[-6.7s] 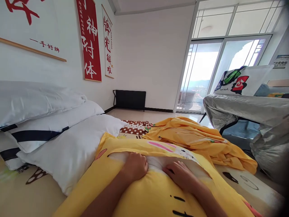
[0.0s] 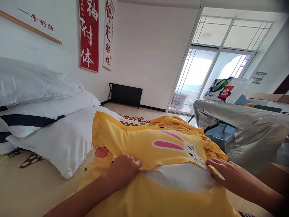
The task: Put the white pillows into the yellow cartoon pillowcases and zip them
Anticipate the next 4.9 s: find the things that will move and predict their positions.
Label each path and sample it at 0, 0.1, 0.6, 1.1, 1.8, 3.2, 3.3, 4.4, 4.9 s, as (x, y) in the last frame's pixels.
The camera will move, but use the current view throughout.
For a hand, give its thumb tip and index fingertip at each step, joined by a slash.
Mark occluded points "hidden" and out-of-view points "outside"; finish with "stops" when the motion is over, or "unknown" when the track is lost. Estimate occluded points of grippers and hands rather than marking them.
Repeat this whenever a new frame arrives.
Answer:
yellow bunny pillowcase: (156, 172) (155, 170) (143, 168) (131, 162) (139, 160) stops
white pillow insert: (174, 177) (172, 174) (155, 165) (137, 149) (151, 151) (150, 149) (150, 149) (154, 149) (156, 149)
left hand: (131, 167)/(133, 171) (131, 164)/(133, 168) (127, 159)/(132, 162) (108, 144)/(107, 150) (112, 148)/(108, 150) (112, 148)/(109, 148) (112, 148)/(109, 148) (114, 147)/(114, 149) (117, 141)/(113, 147)

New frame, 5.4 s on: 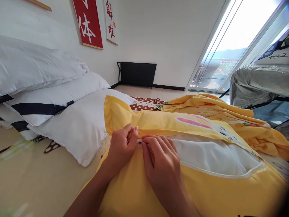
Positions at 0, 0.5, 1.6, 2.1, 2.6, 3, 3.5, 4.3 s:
yellow bunny pillowcase: (176, 166) (172, 165) (189, 166) (203, 167) (229, 159) (189, 162) (205, 172) (189, 164)
white pillow insert: (208, 157) (220, 160) (288, 171) outside (278, 167) (259, 164) outside hidden
left hand: (136, 129)/(127, 141) (135, 129)/(126, 143) (136, 133)/(128, 151) (133, 137)/(133, 150) (132, 88)/(120, 108) (136, 123)/(134, 127) (210, 149)/(216, 144) (208, 137)/(207, 147)
right hand: (146, 143)/(141, 148) (157, 141)/(156, 145) (207, 156)/(200, 154) (227, 152)/(221, 158) outside/(286, 158) (223, 147)/(213, 149) (242, 159)/(234, 162) (232, 152)/(224, 156)

